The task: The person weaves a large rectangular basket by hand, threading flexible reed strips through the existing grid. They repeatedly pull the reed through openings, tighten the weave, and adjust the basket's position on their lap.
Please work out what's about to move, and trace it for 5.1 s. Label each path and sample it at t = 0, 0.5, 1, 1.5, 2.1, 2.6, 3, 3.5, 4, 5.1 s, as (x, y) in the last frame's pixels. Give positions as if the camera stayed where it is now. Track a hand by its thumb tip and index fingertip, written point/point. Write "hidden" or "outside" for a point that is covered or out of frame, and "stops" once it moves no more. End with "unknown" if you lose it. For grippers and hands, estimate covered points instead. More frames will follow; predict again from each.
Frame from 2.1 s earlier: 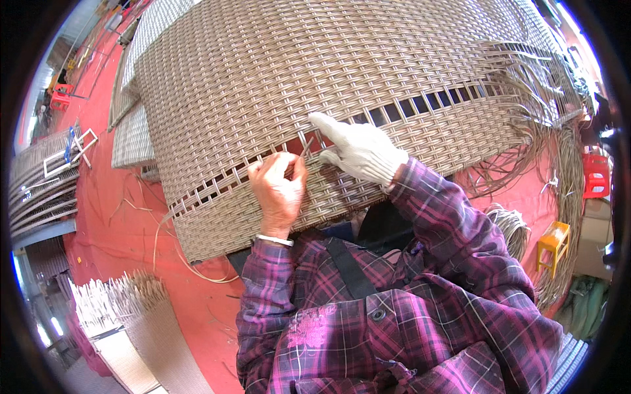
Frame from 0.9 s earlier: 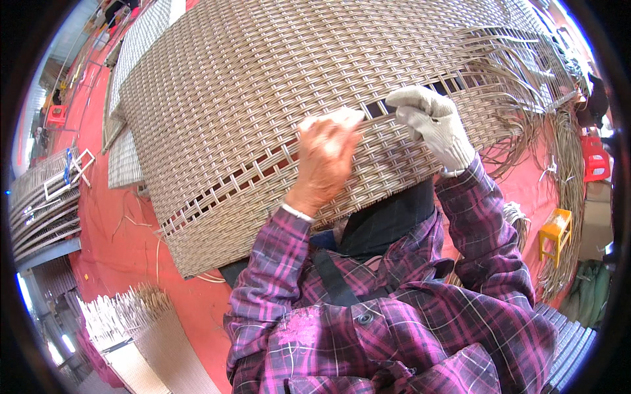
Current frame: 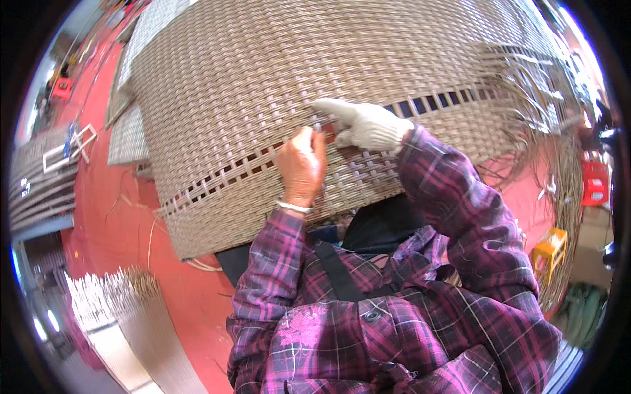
thin tan reed weaving strips: (321, 127) (390, 117) (373, 115) (362, 122) (365, 108) (394, 100) (377, 109) (430, 95) (487, 87) (325, 121)
left hand: (323, 135)/(315, 142) (352, 129)/(353, 120) (366, 121)/(363, 123) (362, 128)/(357, 133) (363, 116)/(359, 120) (369, 121)/(370, 110) (368, 123)/(370, 109) (371, 114)/(374, 99) (441, 101)/(447, 81) (401, 114)/(396, 113)
right hand: (336, 141)/(317, 104) (428, 102)/(420, 86) (407, 114)/(398, 92) (373, 122)/(363, 84) (383, 112)/(373, 82) (422, 82)/(414, 69) (387, 126)/(390, 122) (516, 71)/(511, 79) (564, 83)/(556, 69) (407, 110)/(401, 106)

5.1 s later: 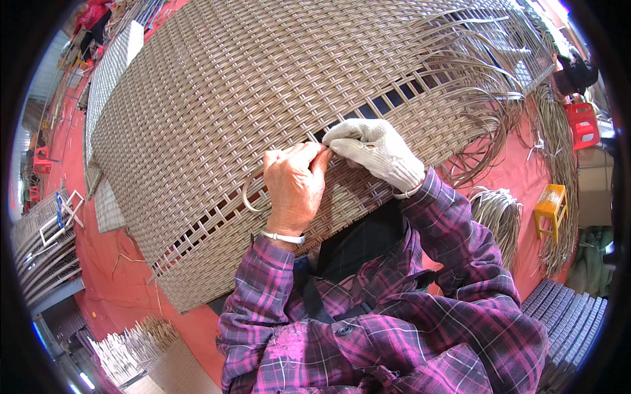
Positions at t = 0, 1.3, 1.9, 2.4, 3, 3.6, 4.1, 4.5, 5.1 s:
thin tan reed weaving strips: (246, 190) (247, 134) (247, 135) (260, 132) (263, 134) (390, 94) (350, 125) (289, 112) (285, 122)
left hand: (328, 155)/(323, 154) (339, 160)/(339, 160) (335, 169)/(336, 168) (318, 147)/(315, 151) (300, 169)/(303, 155) (383, 107)/(383, 101) (344, 126)/(332, 135) (352, 131)/(341, 132) (352, 124)/(340, 128)
right hand: (333, 149)/(327, 144) (340, 148)/(312, 112) (336, 148)/(314, 111) (334, 142)/(304, 112) (339, 126)/(326, 108) (396, 104)/(393, 86) (363, 118)/(366, 104) (361, 126)/(356, 100) (362, 124)/(351, 95)

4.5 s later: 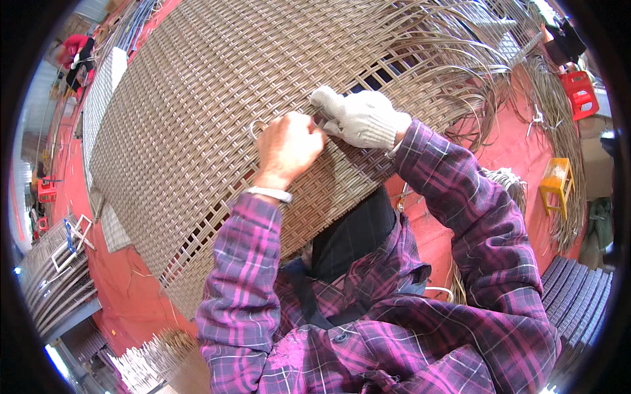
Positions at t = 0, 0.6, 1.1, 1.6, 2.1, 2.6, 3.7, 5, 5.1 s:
thin tan reed weaving strips: (255, 125) (253, 136) (256, 136) (250, 140) (253, 133) (254, 131) (263, 141) (261, 135) (264, 134)
left hand: (319, 133)/(309, 136) (319, 126)/(309, 132) (321, 129)/(315, 131) (315, 131)/(309, 134) (313, 140)/(309, 142) (312, 129)/(311, 129) (320, 124)/(315, 125) (351, 87)/(346, 79) (379, 85)/(378, 81)
right hand: (328, 127)/(320, 101) (329, 125)/(314, 97) (333, 121)/(323, 96) (321, 118)/(322, 103) (326, 124)/(324, 98) (323, 123)/(317, 100) (346, 123)/(322, 107) (396, 66)/(392, 63) (399, 67)/(397, 63)

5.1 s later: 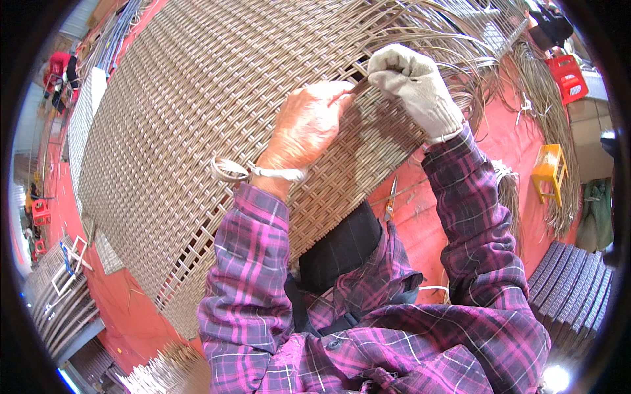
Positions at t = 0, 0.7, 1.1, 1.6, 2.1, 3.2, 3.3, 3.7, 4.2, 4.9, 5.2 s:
thin tan reed weaving strips: (229, 169) (226, 176) (231, 174) (230, 181) (231, 181) (237, 183) (243, 182) (256, 168) stops
left hand: (349, 100)/(349, 93) (300, 132)/(289, 140) (308, 123)/(301, 128) (313, 130)/(306, 140) (317, 124)/(309, 133) (321, 124)/(315, 111) (318, 125)/(312, 113) (367, 77)/(365, 72) (337, 100)/(328, 106) (344, 90)/(335, 99) (344, 82)/(336, 92)
right hand: (371, 76)/(367, 72) (322, 117)/(322, 100) (327, 114)/(321, 98) (333, 142)/(317, 96) (334, 129)/(316, 98) (349, 72)/(346, 61) (366, 60)/(363, 51) (393, 63)/(390, 45) (351, 93)/(357, 82) (349, 94)/(346, 82) (352, 88)/(353, 82)

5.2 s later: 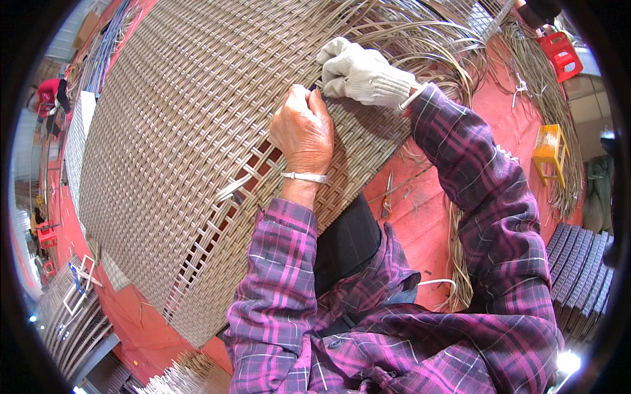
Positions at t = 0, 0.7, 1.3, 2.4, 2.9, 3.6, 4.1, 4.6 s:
thin tan reed weaving strips: (233, 187) (231, 187) (239, 178) (235, 186) (235, 183) (242, 181) (240, 190) (250, 194)
left hand: (317, 90)/(310, 100) (310, 88)/(304, 100) (314, 84)/(309, 68) (340, 80)/(327, 87) (343, 67)/(333, 74) (313, 149)/(313, 129) (289, 202)/(292, 186) (294, 203)/(296, 189)
right hand: (327, 94)/(329, 87) (318, 87)/(311, 80) (355, 41)/(362, 41) (352, 65)/(354, 56) (352, 71)/(351, 65) (357, 45)/(370, 43) (318, 75)/(330, 72) (398, 54)/(402, 40)

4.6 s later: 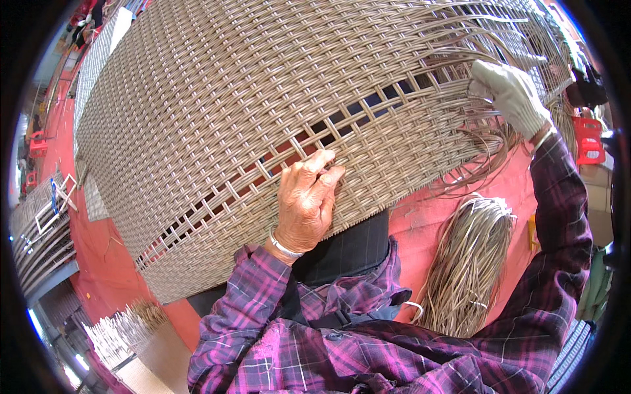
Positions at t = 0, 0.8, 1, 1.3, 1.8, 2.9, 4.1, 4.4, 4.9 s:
thin tan reed weaving strips: (281, 159) (313, 140) (261, 169) (252, 198) (276, 181) (286, 153) (257, 199) (249, 194) (234, 205)
left hand: (332, 183)/(343, 170) (327, 181)/(337, 169) (309, 182)/(317, 172) (328, 228)/(328, 218) (364, 204)/(369, 195) (326, 181)/(336, 166) (361, 199)/(363, 189) (342, 217)/(345, 211) (344, 217)/(346, 212)
right hand: (473, 85)/(481, 74) (454, 86)/(453, 77) (417, 71)/(419, 65) (450, 103)/(453, 99) (457, 84)/(449, 81) (430, 79)/(435, 75) (438, 95)/(424, 83) (475, 92)/(468, 81) (471, 93)/(469, 92)

